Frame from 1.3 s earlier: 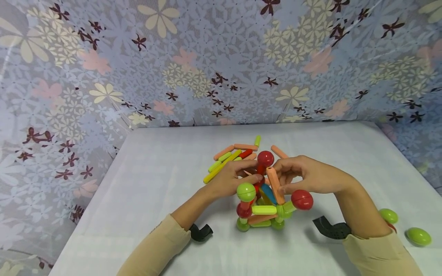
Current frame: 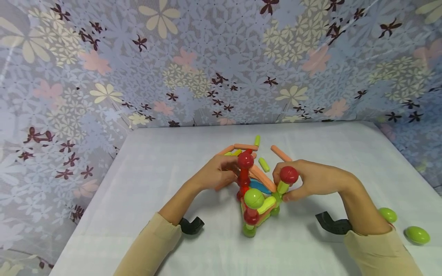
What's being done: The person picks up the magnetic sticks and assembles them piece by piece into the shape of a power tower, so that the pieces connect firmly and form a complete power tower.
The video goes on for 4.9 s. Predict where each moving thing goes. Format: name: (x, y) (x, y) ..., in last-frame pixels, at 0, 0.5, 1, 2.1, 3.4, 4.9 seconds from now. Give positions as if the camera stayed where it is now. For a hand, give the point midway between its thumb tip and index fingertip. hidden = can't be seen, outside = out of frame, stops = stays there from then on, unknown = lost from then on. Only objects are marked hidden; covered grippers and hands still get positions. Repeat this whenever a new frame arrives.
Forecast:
magnetic stick-and-ball tower: (259, 196) (262, 200) (261, 201) (261, 202) (250, 202) (249, 201)
long orange magnetic stick: (262, 178) (253, 186) (251, 186) (250, 187) (250, 205) (251, 207)
long orange magnetic stick: (281, 154) (281, 154) (278, 151) (269, 182) (245, 184) (236, 190)
long orange magnetic stick: (250, 168) (250, 168) (250, 168) hidden hidden (265, 175)
left hand: (249, 169) (254, 182) (264, 173) (261, 172) (255, 169) (255, 169)
right hand: (285, 192) (274, 178) (282, 162) (273, 182) (271, 181) (271, 178)

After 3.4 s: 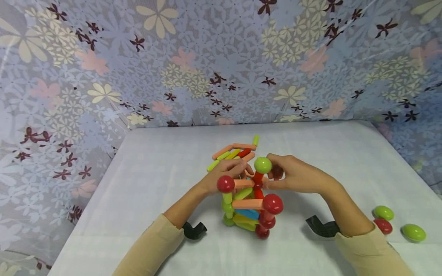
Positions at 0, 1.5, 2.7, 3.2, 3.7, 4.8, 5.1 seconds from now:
magnetic stick-and-ball tower: (249, 201) (247, 200) (243, 195) (239, 197) hidden (238, 198) (239, 198)
long orange magnetic stick: (249, 204) (249, 206) (251, 194) (253, 181) hidden hidden hidden
long orange magnetic stick: (243, 183) (234, 189) (229, 184) (233, 198) hidden (232, 200) (232, 200)
long orange magnetic stick: hidden (264, 174) (242, 173) (237, 178) hidden (235, 180) (235, 180)
short lime-green magnetic stick: (262, 164) (262, 164) (262, 164) (263, 165) (264, 165) (253, 179) (253, 179)
left hand: (253, 169) (253, 169) (247, 158) (252, 166) unknown
right hand: (269, 181) (269, 178) (270, 194) (266, 180) (272, 172) (262, 177) (263, 180)

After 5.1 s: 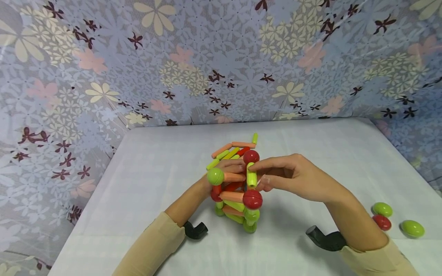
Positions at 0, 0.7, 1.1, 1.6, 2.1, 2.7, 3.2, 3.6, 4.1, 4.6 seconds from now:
long orange magnetic stick: hidden hidden (245, 171) (239, 176) (237, 177) (234, 179) (232, 177) (232, 178) (233, 178) (235, 195)
long orange magnetic stick: (232, 197) (235, 194) (254, 188) (255, 174) (254, 175) (249, 174) (248, 174) (248, 175) (247, 177) (245, 178)
long orange magnetic stick: (235, 177) (234, 176) (232, 181) (241, 193) (240, 194) (239, 196) (239, 194) (239, 195) (239, 195) (261, 185)
short lime-green magnetic stick: (252, 176) (252, 172) (248, 161) (237, 164) (235, 166) (230, 168) (230, 167) (230, 167) (229, 167) (237, 185)
short blue magnetic stick: hidden hidden hidden hidden hidden hidden (259, 165) (255, 168) (252, 171) (245, 167)
left hand: (253, 165) (251, 161) (246, 151) (252, 166) (247, 153) (254, 163) (253, 165) (255, 164) (254, 167) (246, 162)
right hand: (262, 177) (259, 188) (276, 167) (269, 159) (256, 186) (253, 187) (262, 163) (263, 165) (258, 172) (270, 170)

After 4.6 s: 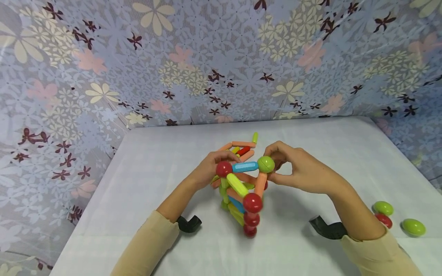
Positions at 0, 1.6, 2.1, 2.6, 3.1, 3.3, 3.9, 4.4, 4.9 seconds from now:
magnetic stick-and-ball tower: (245, 195) (247, 197) (246, 198) (246, 197) (246, 198) (246, 197) (256, 195) stops
long orange magnetic stick: (235, 195) (246, 203) (246, 205) (245, 204) (245, 205) (245, 204) hidden hidden hidden
long orange magnetic stick: (245, 178) hidden hidden hidden hidden hidden (242, 194) stops
short lime-green magnetic stick: (237, 185) (248, 194) (248, 195) (247, 194) (247, 194) (247, 194) (270, 186) stops
short blue magnetic stick: (244, 166) (237, 174) (237, 175) (237, 174) (237, 174) (237, 174) (247, 180) stops
short red magnetic stick: hidden hidden hidden (265, 174) (260, 180) (258, 177) (260, 167) stops
left hand: (246, 162) (252, 163) (252, 168) (253, 169) (253, 170) (252, 169) (247, 168) (241, 179) (237, 182)
right hand: (270, 169) (247, 176) (256, 162) (267, 168) (263, 177) (267, 193) (284, 179) stops

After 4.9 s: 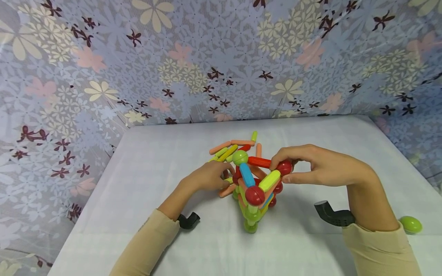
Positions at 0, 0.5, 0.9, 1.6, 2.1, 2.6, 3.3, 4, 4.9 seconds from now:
short lime-green magnetic stick: (229, 179) (227, 169) (233, 139) (242, 144) stops
short lime-green magnetic stick: hidden hidden hidden hidden hidden hidden hidden (222, 143) (257, 181)
left hand: (236, 180) (237, 169) (237, 136) (247, 144) (247, 146) (238, 141) (223, 160) (231, 139) (260, 175)

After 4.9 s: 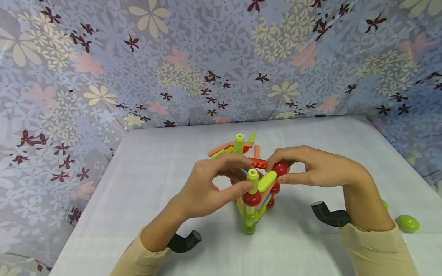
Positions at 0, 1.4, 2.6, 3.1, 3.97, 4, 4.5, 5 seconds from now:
short lime-green magnetic stick: (267, 182) (257, 190) stops
short lime-green magnetic stick: (252, 182) (240, 186) stops
short lime-green magnetic stick: (252, 137) (252, 137) (275, 162) (275, 166) stops
lime-green magnetic ball: (407, 224) (407, 224) (407, 224) (407, 224) (407, 224) (407, 224) (407, 224) (390, 191)
left hand: (254, 175) (252, 158) (252, 148) (251, 148) (250, 155) stops
right hand: (277, 176) (255, 138) (281, 164) (280, 173) (367, 175) (370, 178) (387, 212) (382, 179)

